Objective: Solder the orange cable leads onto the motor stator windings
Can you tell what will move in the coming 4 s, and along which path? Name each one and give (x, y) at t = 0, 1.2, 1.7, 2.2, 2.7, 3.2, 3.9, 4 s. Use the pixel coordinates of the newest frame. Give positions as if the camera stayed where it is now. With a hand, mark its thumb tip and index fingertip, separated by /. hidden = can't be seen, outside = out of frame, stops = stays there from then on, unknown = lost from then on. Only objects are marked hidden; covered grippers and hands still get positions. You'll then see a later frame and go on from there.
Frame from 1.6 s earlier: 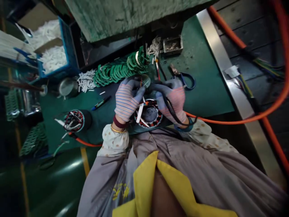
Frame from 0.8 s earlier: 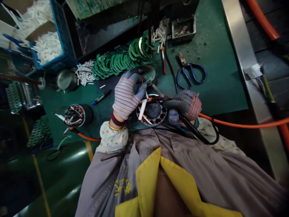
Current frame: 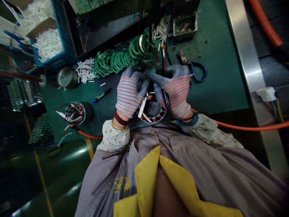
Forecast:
black soldering iron: (164, 93) (175, 102) (171, 94) (174, 102) (166, 92) (173, 99) stops
left hand: (148, 81)/(146, 79) (149, 80)/(142, 80) (149, 79)/(141, 77) (145, 80)/(141, 80) (149, 77)/(140, 78) (143, 78)/(137, 78) (148, 75)/(139, 77) (147, 76)/(140, 77)
right hand: (149, 86)/(150, 75) (169, 104)/(161, 98) (158, 89)/(155, 83) (166, 108)/(158, 100) (150, 83)/(151, 72) (165, 101)/(157, 97) (164, 102)/(158, 97) (162, 103)/(158, 98)

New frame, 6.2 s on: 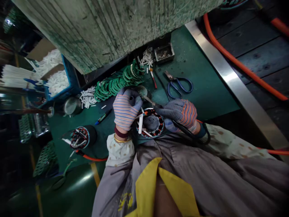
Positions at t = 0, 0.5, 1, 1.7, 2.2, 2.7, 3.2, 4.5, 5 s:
black soldering iron: hidden (199, 75) (165, 50) stops
motor stator with orange cable: (150, 123) (150, 123) (150, 123) (150, 123) (150, 123) (150, 124) (164, 119) outside outside
blue-handled scissors: (176, 84) (176, 84) (174, 84) (154, 103) (161, 105) (172, 92) stops
blue and black marker: (103, 117) (103, 117) (103, 117) (103, 117) (103, 117) (115, 123) (109, 123) (89, 130) (89, 130)
curved green circuit board: hidden hidden (136, 92) (139, 91) (140, 92) (144, 84) (176, 67) hidden hidden
left hand: (136, 98)/(137, 97) (136, 97)/(136, 98) (135, 98)/(132, 101) (137, 100)/(134, 103) (136, 97)/(135, 102) (118, 122)/(117, 120) (111, 117)/(108, 112) (102, 104)/(98, 108) (100, 103)/(97, 105)

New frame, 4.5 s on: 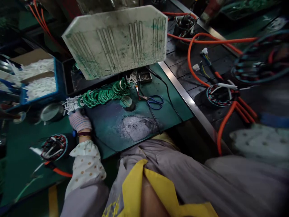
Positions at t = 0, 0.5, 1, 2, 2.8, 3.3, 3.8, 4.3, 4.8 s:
motor stator with orange cable: hidden (150, 121) (144, 127) (141, 128) (136, 130) (136, 130) (140, 130) (134, 127) (135, 127)
small red-handled brush: (138, 92) (138, 92) (138, 92) (138, 92) (138, 92) (138, 92) (138, 92) (137, 100) (137, 108)
left hand: (89, 112)/(84, 115) (87, 112)/(83, 113) (105, 97)/(107, 93) (133, 117)/(136, 109) (120, 105)/(125, 104) (126, 110)/(126, 106) (140, 118)/(137, 117) (125, 112)/(128, 106) (126, 101)/(127, 100)

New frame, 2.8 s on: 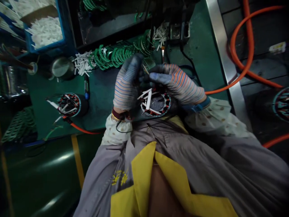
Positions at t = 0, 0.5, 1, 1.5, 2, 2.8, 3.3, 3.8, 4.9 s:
black soldering iron: (183, 30) (183, 30) (183, 30) (183, 30) (183, 30) (183, 30) (183, 30) (202, 27) (172, 98)
motor stator with orange cable: (155, 102) (155, 102) (157, 104) (149, 100) (149, 101) (149, 100) stops
blue-handled scissors: (189, 71) (189, 71) (189, 71) (189, 71) (189, 71) (184, 91) (179, 77) (181, 69) (181, 69)
small red-handled brush: (163, 55) (163, 55) (163, 55) (160, 66) (157, 77) (163, 60) stops
left hand: (141, 64)/(145, 68) (148, 73)/(146, 70) (160, 89)/(155, 89) (143, 79)/(146, 72) (144, 66)/(146, 65) (154, 86)/(155, 85) (156, 79)/(152, 82) (154, 77)/(147, 81) (149, 82)/(143, 78)
right hand: (147, 78)/(148, 85) (149, 78)/(149, 84) (159, 110)/(152, 93) (155, 59)/(160, 60) (156, 82)/(154, 77) (185, 91)/(176, 85) (182, 80)/(181, 65) (182, 36)/(170, 31) (166, 105)/(160, 97)

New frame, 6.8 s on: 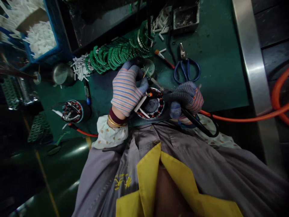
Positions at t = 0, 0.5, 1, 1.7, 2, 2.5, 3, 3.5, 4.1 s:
black soldering iron: (175, 101) (178, 98) (162, 92) (165, 90) (171, 102) (170, 100) (167, 88) (166, 87) (175, 97)
left hand: (149, 80)/(141, 78) (151, 78)/(143, 79) (148, 81)/(140, 78) (150, 76)/(143, 77) (146, 75)/(141, 78) (145, 77)/(142, 78) (144, 74)/(142, 78) stops
right hand: (161, 104)/(159, 100) (173, 98)/(162, 94) (148, 84)/(144, 73) (152, 79)/(151, 73) (166, 106)/(159, 97) (167, 106)/(158, 99) (150, 78)/(147, 68) (151, 79)/(150, 69) (162, 95)/(157, 88)

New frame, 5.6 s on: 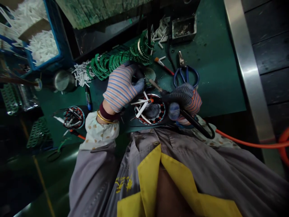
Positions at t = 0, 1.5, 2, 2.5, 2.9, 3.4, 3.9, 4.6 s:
black soldering iron: (175, 104) (175, 104) (233, 66) (193, 21) (193, 21) (193, 21) (193, 21) hidden
motor stator with orange cable: (150, 110) (150, 110) (150, 110) (150, 110) (151, 109) (152, 108) (153, 99) outside
blue and black marker: (89, 99) (89, 99) (89, 99) (89, 99) (85, 98) (123, 111) (116, 97) (116, 97)
curved green circuit board: hidden hidden (141, 76) (144, 78) (155, 65) (153, 68) hidden hidden
left hand: (142, 80)/(140, 80) (140, 83)/(138, 81) (141, 81)/(140, 79) (145, 85)/(141, 85) (97, 92)/(103, 89) (126, 112)/(128, 102) (94, 79)/(89, 88) (97, 81)/(98, 80)
right hand: (165, 104)/(157, 100) (157, 107)/(158, 102) (225, 60)/(205, 57) unknown

